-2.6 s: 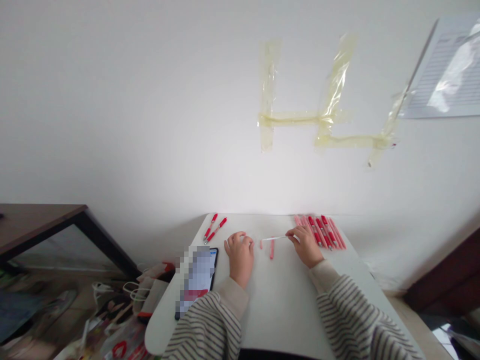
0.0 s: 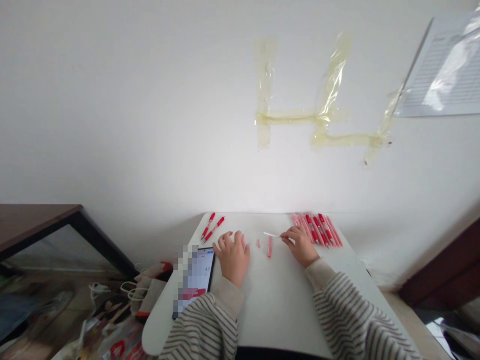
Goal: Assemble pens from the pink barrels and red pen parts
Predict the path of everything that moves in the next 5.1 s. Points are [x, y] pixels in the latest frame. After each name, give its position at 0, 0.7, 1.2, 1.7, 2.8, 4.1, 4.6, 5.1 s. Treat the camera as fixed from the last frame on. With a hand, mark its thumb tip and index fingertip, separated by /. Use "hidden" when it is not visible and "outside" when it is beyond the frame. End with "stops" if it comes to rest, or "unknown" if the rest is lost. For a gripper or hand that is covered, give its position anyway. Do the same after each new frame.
white pen refill: [276, 236] [277, 236] [276, 236] [275, 238] [269, 242] [257, 231] [245, 234] [246, 232]
pink pen barrel half: [243, 238] [250, 237] [251, 238] [251, 240] [260, 244] [250, 237] [243, 242] [243, 242]
left hand: [245, 246]/[241, 236] [245, 243]/[246, 239] [246, 244]/[247, 240] [245, 244]/[246, 241] [255, 246]/[258, 243] [245, 241]/[245, 240] [239, 245]/[236, 243] [240, 246]/[238, 243]

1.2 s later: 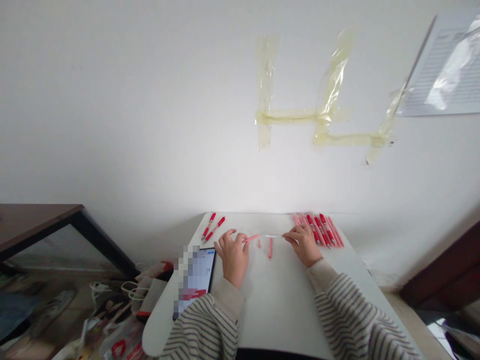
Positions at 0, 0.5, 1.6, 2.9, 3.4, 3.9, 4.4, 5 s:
white pen refill: [277, 236] [275, 237] [269, 242] [258, 230] [245, 233] stops
pink pen barrel half: [251, 238] [251, 239] [260, 244] [250, 236] [243, 241] [243, 241] [244, 240] hidden
left hand: [246, 243]/[247, 240] [245, 244]/[246, 240] [255, 246]/[258, 243] [245, 241]/[246, 240] [239, 245]/[237, 243] [240, 246]/[238, 243] [244, 246]/[244, 240] [250, 246]/[251, 241]
right hand: [286, 237]/[281, 237] [286, 237]/[281, 237] [279, 241]/[276, 241] [282, 236]/[279, 231] [282, 237]/[278, 233] [281, 237]/[277, 235] [266, 241]/[264, 244] [266, 244]/[260, 246]

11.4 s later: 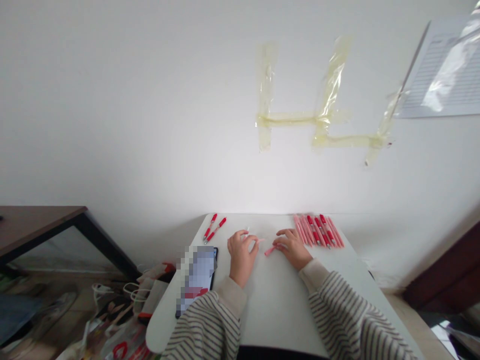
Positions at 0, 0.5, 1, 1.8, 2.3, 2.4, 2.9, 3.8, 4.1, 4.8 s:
pink pen barrel half: [271, 251] [272, 239] [271, 242] [273, 235] [278, 234] [278, 234] [279, 236] [279, 234] stops
small pink pen tip: [259, 240] [260, 239] [262, 244] [268, 229] [275, 223] [275, 223] [277, 227] [279, 225] [276, 223] [272, 226]
left hand: [256, 242]/[258, 240] [255, 242]/[258, 241] [259, 246]/[261, 244] [257, 247]/[257, 241] [253, 246]/[253, 242] [252, 246]/[253, 242] [251, 246]/[251, 240] [247, 247]/[246, 240] [244, 245]/[241, 241] [242, 243]/[243, 242]
right hand: [276, 244]/[273, 244] [278, 239]/[275, 239] [276, 241]/[272, 240] [277, 239]/[274, 238] [280, 235]/[278, 234] [279, 235]/[278, 233] [280, 237]/[280, 237] [281, 235]/[280, 234] stops

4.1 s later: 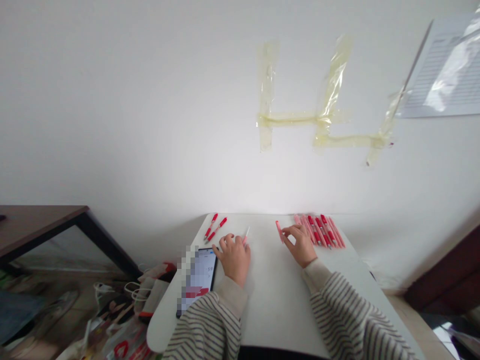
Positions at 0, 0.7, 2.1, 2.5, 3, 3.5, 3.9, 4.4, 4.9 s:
white pen refill: [247, 232] [253, 233] [263, 238] [263, 241] [265, 241] hidden hidden hidden hidden
pink pen barrel half: [245, 240] [247, 239] [254, 241] [256, 243] [257, 243] stops
pink pen barrel half: [280, 232] [279, 232] [277, 235] [275, 239] stops
left hand: [245, 245]/[242, 241] [243, 242]/[243, 242] [250, 244]/[252, 241] [252, 244]/[254, 243] [253, 244]/[255, 243] stops

